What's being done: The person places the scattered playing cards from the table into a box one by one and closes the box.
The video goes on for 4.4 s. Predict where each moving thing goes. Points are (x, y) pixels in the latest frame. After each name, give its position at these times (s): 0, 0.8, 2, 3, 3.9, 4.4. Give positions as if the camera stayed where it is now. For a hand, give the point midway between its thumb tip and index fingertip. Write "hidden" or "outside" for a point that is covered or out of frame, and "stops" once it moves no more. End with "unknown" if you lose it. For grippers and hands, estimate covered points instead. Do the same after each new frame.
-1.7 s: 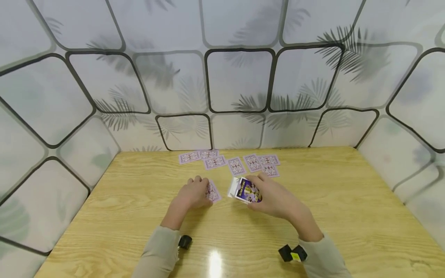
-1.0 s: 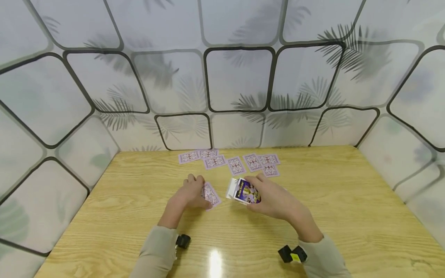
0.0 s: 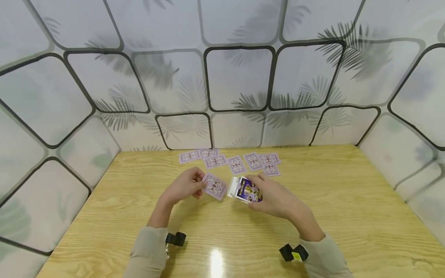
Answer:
pink patterned playing card: (213, 186) (218, 169) (223, 179) (232, 184) hidden hidden
left hand: (206, 183) (209, 167) (216, 171) (224, 177) (239, 187) (240, 188)

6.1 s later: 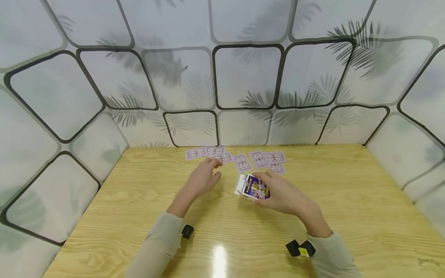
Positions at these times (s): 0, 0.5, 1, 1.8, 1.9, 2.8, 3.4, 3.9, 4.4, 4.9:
pink patterned playing card: (222, 158) (221, 159) (214, 170) (209, 187) (210, 190) (214, 191) (216, 180) (222, 173) (227, 178) (230, 181)
left hand: (221, 169) (216, 169) (211, 174) (204, 190) (205, 192) (207, 188) (210, 177) (213, 170) (220, 172) (225, 174)

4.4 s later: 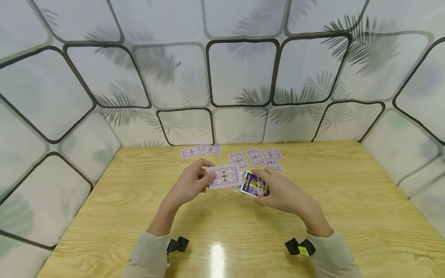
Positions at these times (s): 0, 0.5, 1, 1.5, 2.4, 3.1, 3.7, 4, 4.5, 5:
purple playing card box: (255, 185) (253, 187) (251, 188) (251, 187) (251, 188) (251, 188) (255, 185) (259, 181) (272, 174) (275, 172)
pink patterned playing card: (223, 177) (226, 181) (227, 182) (232, 180) (238, 183) hidden hidden hidden hidden hidden
left hand: (216, 171) (220, 173) (218, 168) (222, 172) (234, 180) (239, 185) (240, 184) (234, 178) (244, 187) (260, 190)
right hand: (252, 186) (249, 188) (247, 188) (247, 188) (247, 188) (248, 188) (251, 185) (256, 182) (268, 174) (273, 172)

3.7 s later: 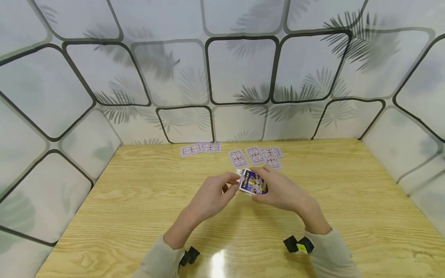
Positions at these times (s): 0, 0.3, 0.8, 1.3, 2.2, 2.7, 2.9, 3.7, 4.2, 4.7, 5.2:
purple playing card box: (254, 183) (259, 178) (271, 171) (274, 170) (259, 179) (256, 181) stops
pink patterned playing card: hidden hidden hidden (266, 184) (223, 190) (220, 194) (220, 195) (217, 188) (219, 176) (224, 178) (225, 179)
left hand: (239, 182) (234, 176) (243, 184) (260, 187) (217, 191) (215, 196) (216, 196) (211, 184) (211, 173) (218, 173) (220, 172)
right hand: (250, 183) (256, 179) (268, 172) (272, 170) (256, 180) (254, 181) (254, 182) (253, 183) stops

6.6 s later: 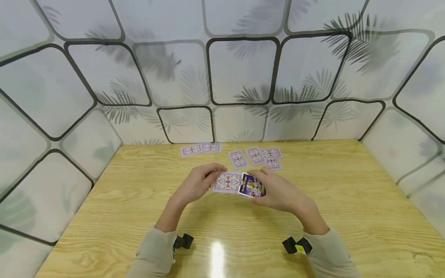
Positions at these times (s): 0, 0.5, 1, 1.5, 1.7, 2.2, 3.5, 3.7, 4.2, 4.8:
pink patterned playing card: (227, 182) (227, 180) (231, 176) (234, 178) (235, 179) (238, 181) hidden hidden hidden hidden
left hand: (223, 171) (220, 165) (222, 168) (226, 170) (227, 170) (233, 174) (241, 181) (241, 179) (213, 160) (186, 160)

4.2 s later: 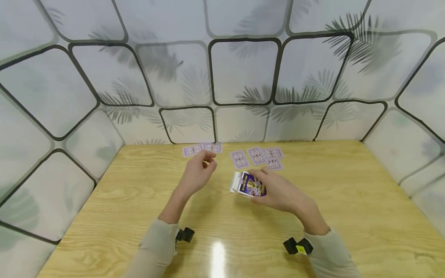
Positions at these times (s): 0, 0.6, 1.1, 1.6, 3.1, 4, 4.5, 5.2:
pink patterned playing card: (193, 151) (192, 151) (187, 155) (191, 173) (206, 190) (212, 175) (222, 178) (224, 182)
left hand: (215, 160) (188, 160) (186, 167) (186, 179) (199, 189) (206, 175) (215, 175) (218, 176)

